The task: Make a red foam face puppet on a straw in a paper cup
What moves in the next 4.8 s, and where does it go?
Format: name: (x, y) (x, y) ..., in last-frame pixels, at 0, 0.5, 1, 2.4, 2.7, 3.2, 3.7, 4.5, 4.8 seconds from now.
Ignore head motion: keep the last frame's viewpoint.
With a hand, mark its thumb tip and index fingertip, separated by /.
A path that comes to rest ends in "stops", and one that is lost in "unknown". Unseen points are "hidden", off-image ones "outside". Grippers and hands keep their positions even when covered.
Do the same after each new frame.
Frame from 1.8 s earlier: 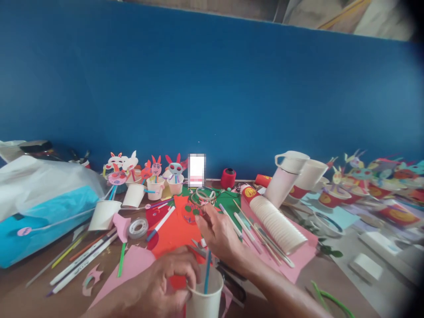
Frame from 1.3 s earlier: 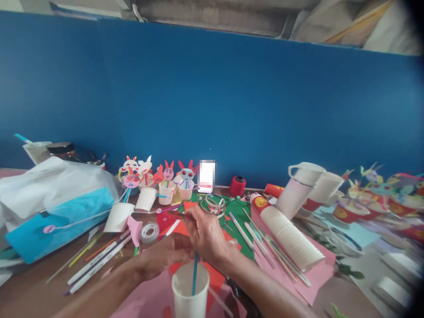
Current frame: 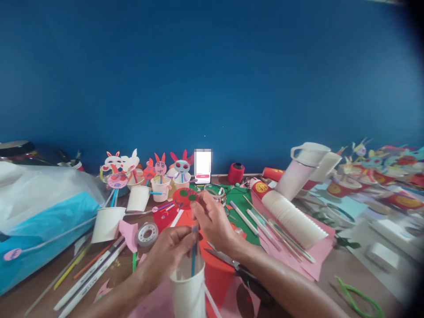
red foam face with green eyes: (185, 198) (178, 215) (164, 232) (184, 200) (186, 204) (183, 210) (184, 209) (181, 210) (167, 197)
white paper cup with blue and pink straws: (189, 290) (177, 253) (166, 273) (162, 274) (167, 279) (165, 284) (167, 281) (167, 280) (165, 255)
left hand: (200, 234)/(195, 249) (173, 208)/(173, 208) (172, 213)/(173, 217) (180, 218)/(186, 216) (186, 227)/(188, 229) (187, 228)/(187, 233) (186, 225)/(187, 232) (184, 222)/(185, 229) (170, 206)/(171, 210)
right hand: (195, 202)/(195, 208) (188, 214)/(188, 221) (174, 232)/(177, 235) (193, 202)/(195, 212) (196, 204)/(200, 213) (195, 210)/(202, 217) (195, 210)/(204, 218) (194, 207)/(197, 216) (190, 203)/(188, 211)

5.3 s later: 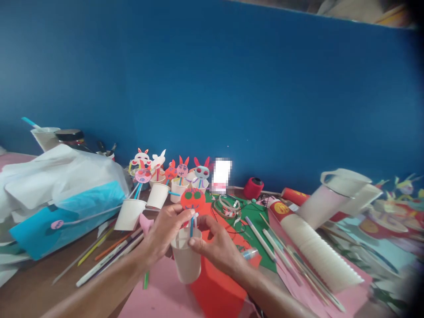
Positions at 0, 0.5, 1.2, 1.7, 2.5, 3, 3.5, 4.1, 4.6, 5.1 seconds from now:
red foam face with green eyes: (193, 200) (187, 196) (189, 196) (187, 193) (188, 221) (187, 215) (185, 217) (188, 224) (186, 225) (189, 232)
white paper cup with blue and pink straws: (187, 256) (182, 256) (181, 254) (184, 243) (185, 257) (186, 254) (189, 252) (192, 250) stops
left hand: (195, 210)/(196, 215) (192, 207)/(191, 213) (190, 206)/(191, 214) (189, 204)/(192, 204) (187, 229)/(200, 232) (185, 225)/(199, 226) (185, 225)/(198, 225) (189, 228)/(201, 226) (189, 227)/(200, 228) (191, 233)/(203, 233)
right hand: (189, 241)/(193, 227) (194, 242)/(193, 220) (194, 245)/(194, 217) (185, 262)/(197, 209) (189, 292)/(195, 213) (189, 290)/(197, 212) (192, 285)/(198, 211) (195, 280)/(201, 210) stops

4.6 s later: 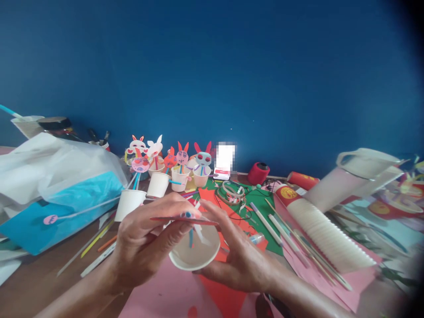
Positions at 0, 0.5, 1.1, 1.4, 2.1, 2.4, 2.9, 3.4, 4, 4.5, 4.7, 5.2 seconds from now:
red foam face with green eyes: (185, 221) (190, 229) (191, 200) (180, 184) (184, 180) (185, 180) (195, 188) (192, 188) (197, 191) stops
white paper cup with blue and pink straws: (194, 246) (196, 247) (198, 237) (191, 232) (185, 231) (188, 235) (192, 233) (191, 231) (195, 234) stops
left hand: (190, 222)/(203, 224) (192, 229)/(207, 230) (188, 213)/(194, 199) (185, 199)/(188, 187) (189, 196)/(192, 193) (189, 195)/(192, 198) (196, 199)/(199, 202) (195, 199)/(195, 204) (200, 202)/(201, 203) (198, 202)/(198, 206) (199, 202)/(197, 210) (200, 203)/(197, 213)
right hand: (198, 275)/(205, 199) (199, 274)/(203, 201) (197, 259)/(201, 198) (205, 239)/(211, 230) (213, 233)/(217, 238) (213, 229)/(217, 233) (217, 227)/(208, 230) (214, 225)/(204, 217) (216, 225)/(209, 222) (212, 217)/(203, 211) (207, 214)/(199, 207) (202, 218)/(197, 216)

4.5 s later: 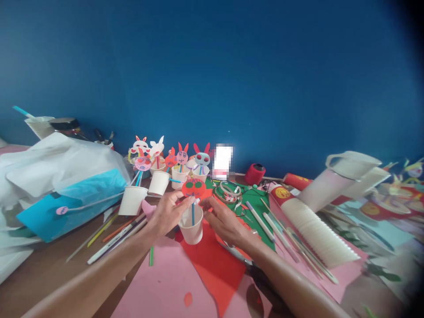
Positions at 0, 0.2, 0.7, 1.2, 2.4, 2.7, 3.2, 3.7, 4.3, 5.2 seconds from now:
red foam face with green eyes: (194, 188) (194, 188) (197, 190) (200, 192) (202, 191) (203, 191) (203, 189) (192, 187) (197, 185) (193, 203)
white paper cup with blue and pink straws: (191, 225) (192, 226) (193, 226) (194, 229) (194, 226) (197, 226) (198, 226) (201, 222) (198, 222) (201, 225)
left hand: (196, 197)/(195, 201) (196, 197)/(194, 205) (197, 198)/(195, 207) (199, 199)/(198, 208) (181, 221)/(182, 226) (179, 220)/(189, 218) (179, 221)/(191, 222) (179, 220)/(190, 223) (176, 219)/(188, 222) (182, 222)/(193, 213)
right hand: (208, 212)/(200, 206) (204, 209)/(196, 203) (199, 212)/(195, 210) (195, 211)/(195, 212) (198, 210)/(196, 211) (199, 209)/(196, 210) (199, 208)/(197, 210) (209, 211)/(201, 202) (211, 219)/(207, 208) (217, 215)/(214, 217)

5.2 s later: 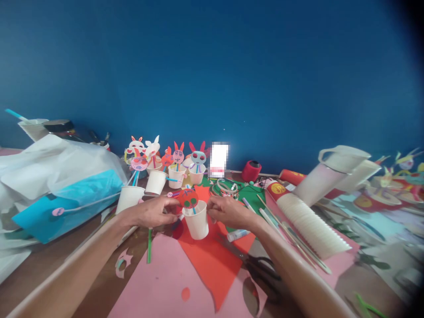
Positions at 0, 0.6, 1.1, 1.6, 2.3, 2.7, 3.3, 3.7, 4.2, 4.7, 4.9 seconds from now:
red foam face with green eyes: (189, 201) hidden hidden (177, 192) (200, 185) (230, 169) (227, 171) (228, 171) (226, 175) stops
white paper cup with blue and pink straws: (197, 222) (197, 221) (195, 221) (195, 221) (199, 224) (199, 224) (207, 222) (209, 216) (209, 216) (212, 218) (215, 219)
left hand: (178, 219)/(189, 210) (182, 200)/(185, 191) (185, 192)/(187, 187) (173, 187)/(171, 188) (196, 195)/(189, 199) (183, 184)/(181, 181) (199, 201)/(198, 189) (195, 208)/(201, 201) (199, 188)/(196, 193) (210, 191)/(206, 190) (211, 188)/(207, 188)
right hand: (213, 212)/(210, 214) (214, 214)/(210, 214) (212, 214)/(209, 215) (213, 214)/(209, 215) (204, 197)/(205, 191) (230, 179)/(224, 173) (235, 177)/(235, 178) stops

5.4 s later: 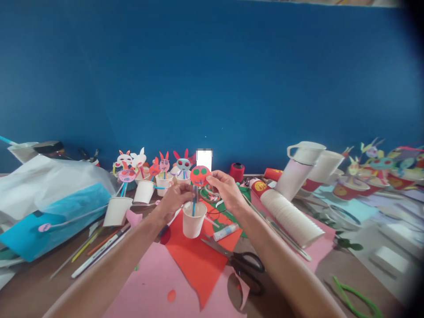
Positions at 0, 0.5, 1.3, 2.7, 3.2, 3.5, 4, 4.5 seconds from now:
red foam face with green eyes: (201, 176) (195, 180) (194, 184) stops
white paper cup with blue and pink straws: (193, 220) (188, 220) (187, 223) (188, 225) stops
right hand: (208, 177)/(208, 182) (202, 183)/(203, 186) (200, 186)/(201, 189) (196, 191)/(194, 193) (195, 192)/(192, 192) stops

